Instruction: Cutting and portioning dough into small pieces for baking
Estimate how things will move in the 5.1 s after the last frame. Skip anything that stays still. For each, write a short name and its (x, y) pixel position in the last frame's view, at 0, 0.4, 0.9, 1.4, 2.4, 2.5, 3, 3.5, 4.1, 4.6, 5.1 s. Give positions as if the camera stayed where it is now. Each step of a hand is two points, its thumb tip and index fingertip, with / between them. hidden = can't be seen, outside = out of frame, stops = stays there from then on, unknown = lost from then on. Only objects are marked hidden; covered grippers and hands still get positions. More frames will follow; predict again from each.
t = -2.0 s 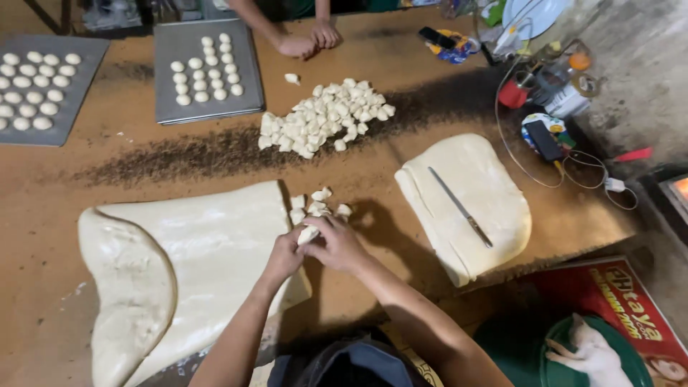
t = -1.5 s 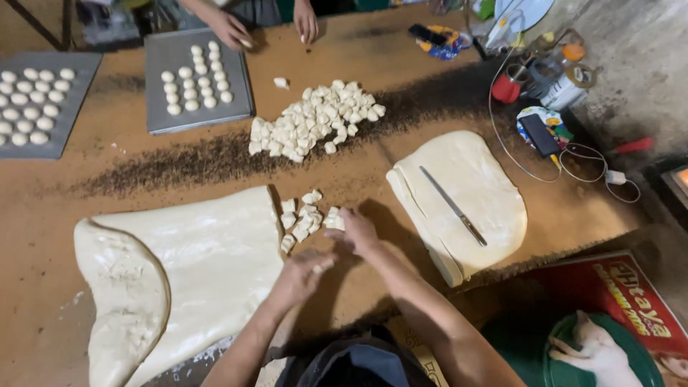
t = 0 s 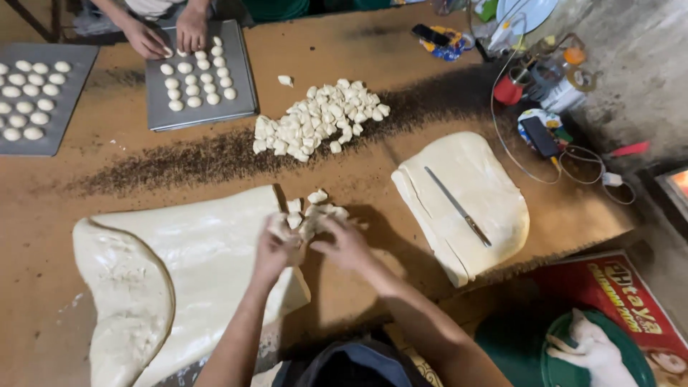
short dough strip: (282, 229) (292, 251) (350, 249) (329, 242) hidden hidden hidden hidden hidden hidden hidden
long dough strip: (426, 229) (426, 229) (426, 229) (426, 229) (426, 229) (426, 229) (426, 229) (426, 229) (452, 251) (486, 299) (408, 273)
handful of small dough pieces: (315, 213) (315, 213) (315, 213) (315, 213) (320, 219) (322, 217) (317, 126) hidden hidden hidden hidden
left hand: (299, 236)/(288, 215) (283, 213)/(275, 195) (356, 272)/(347, 279) (328, 251)/(335, 232) (345, 246)/(334, 231) (303, 265)/(295, 228) (304, 131)/(300, 106) (342, 252)/(343, 241) (452, 260)/(435, 224) (436, 249)/(440, 244) (340, 276)/(346, 263)
right hand: (300, 244)/(308, 218) (309, 267)/(300, 247) (344, 236)/(349, 233) (316, 252)/(318, 236) (329, 244)/(335, 205) (335, 237)/(340, 214) (319, 140)/(340, 104) (358, 193)/(359, 186) (467, 239)/(478, 227) (549, 311)/(566, 302) (475, 255)/(490, 260)

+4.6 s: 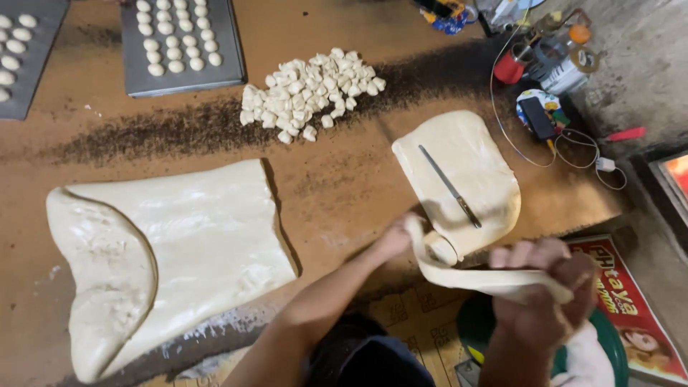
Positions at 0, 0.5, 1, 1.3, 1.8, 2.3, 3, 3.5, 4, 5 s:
long dough strip: (471, 279) (394, 253) (290, 263) (277, 268) (257, 258) (265, 260) (267, 259) (250, 257) (255, 259) (243, 256)
left hand: (424, 229)/(428, 224) (322, 254)/(328, 241) (380, 272)/(367, 276) (346, 231)/(339, 226) (341, 256)/(334, 264) (332, 231)/(326, 235) (341, 240)/(338, 245) (319, 226)/(323, 212) (336, 256)/(324, 214) (309, 243)/(314, 249)
right hand: (534, 292)/(552, 283) (463, 235)/(477, 240) (353, 253)/(367, 264) (345, 226)/(338, 222) (325, 226)/(339, 224) (320, 234)/(324, 219) (329, 222)/(334, 222) (311, 225)/(307, 221) (320, 247)/(325, 230) (302, 212)/(311, 212)

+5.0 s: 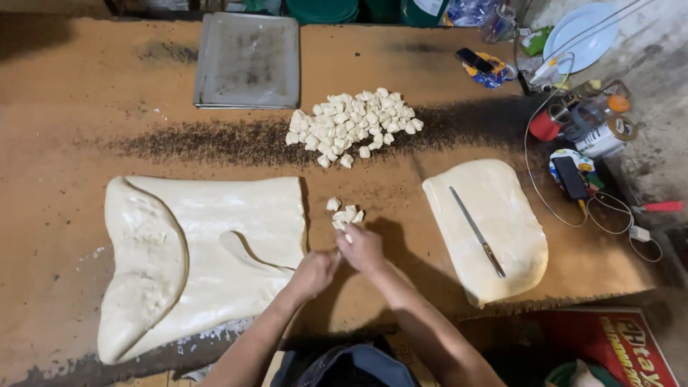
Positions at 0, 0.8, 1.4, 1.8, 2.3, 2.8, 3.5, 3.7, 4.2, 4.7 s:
long dough strip: (269, 268) (274, 276) (269, 273) (244, 260) (245, 262) (255, 261) (299, 269) (303, 250) (313, 249) (333, 272)
left hand: (334, 265)/(338, 272) (347, 274)/(357, 270) (336, 289)/(352, 278) (291, 255)/(298, 245) (295, 277)/(309, 271) (294, 263)/(294, 259) (292, 276)/(305, 224) (310, 255)/(309, 262) (303, 267)/(317, 222) (342, 273)/(349, 270)
right hand: (333, 234)/(341, 235) (352, 221)/(346, 229) (332, 249)/(340, 233) (284, 250)/(281, 244) (294, 240)/(309, 235) (291, 260)/(285, 243) (291, 263)/(301, 247) (304, 249)/(299, 241) (300, 266)/(302, 239) (334, 231)/(336, 233)

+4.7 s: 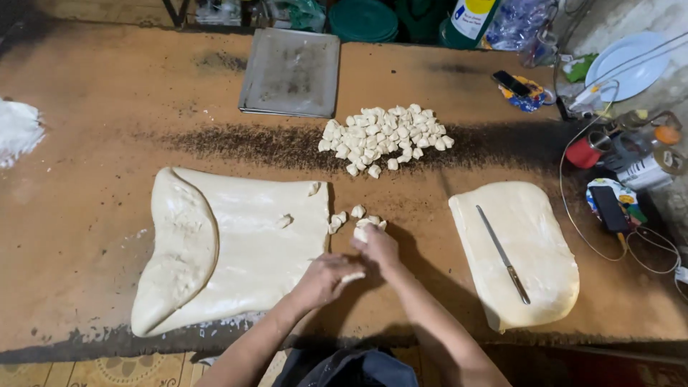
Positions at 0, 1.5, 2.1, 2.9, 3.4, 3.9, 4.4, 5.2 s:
long dough strip: (353, 275) (340, 261) (361, 278) (364, 250) hidden hidden hidden hidden
left hand: (362, 276)/(368, 275) (343, 267)/(353, 261) (370, 280)/(376, 279) (374, 259)/(374, 252) (345, 275)/(340, 273) (347, 220)/(348, 203) (292, 226)/(298, 211) (330, 173)/(323, 169)
right hand: (357, 236)/(359, 239) (349, 254)/(355, 231) (350, 246)/(361, 250) (366, 259)/(377, 230) (351, 238)/(363, 238) (352, 234)/(371, 213) (430, 215)/(434, 203) (498, 289)/(503, 295)

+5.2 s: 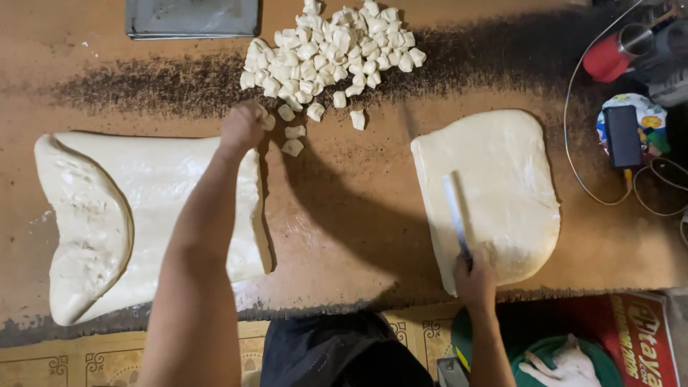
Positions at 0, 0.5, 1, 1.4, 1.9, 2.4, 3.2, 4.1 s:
long knife with dark handle: (460, 229) (454, 237) (445, 242) (456, 246) (434, 160) (466, 294) (456, 191) (484, 367)
long dough strip: hidden hidden hidden hidden (430, 220) (430, 220) (378, 234) (390, 237)
left hand: (262, 123)/(255, 116) (240, 136)/(228, 131) (290, 145)/(294, 140) (332, 197)/(318, 185) (311, 239)/(300, 238) (375, 274)/(367, 274) (301, 276)/(286, 267) (394, 305)/(386, 301)
right hand: (460, 254)/(465, 259) (456, 273)/(458, 268) (453, 274)/(455, 276) (456, 276)/(456, 272) (435, 185)/(434, 158) (475, 326)/(468, 289) (461, 225)/(457, 197) outside/(488, 364)

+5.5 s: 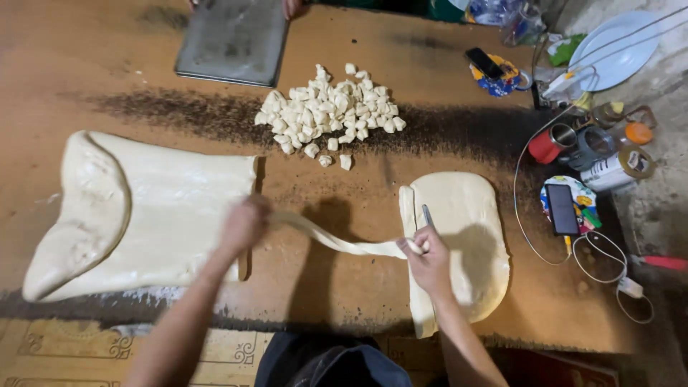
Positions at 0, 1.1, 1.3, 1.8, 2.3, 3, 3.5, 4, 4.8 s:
long dough strip: (335, 243) (215, 238) (228, 238) (261, 252) (254, 244) (246, 240) (248, 241) (231, 239) (231, 236)
left hand: (262, 222)/(268, 209) (297, 234)/(301, 225) (312, 250)/(306, 228) (335, 268)/(334, 273) (319, 263)/(318, 266) (314, 251)/(305, 259) (309, 239)/(310, 236) (291, 256)/(311, 210) (301, 232)/(300, 227)
right hand: (397, 241)/(416, 249) (285, 226)/(285, 222) (294, 237)/(296, 228) (328, 253)/(329, 222) (319, 234)/(330, 238) (315, 225)/(327, 229) (292, 241)/(298, 229) (289, 253)/(299, 243) (288, 234)/(288, 220)

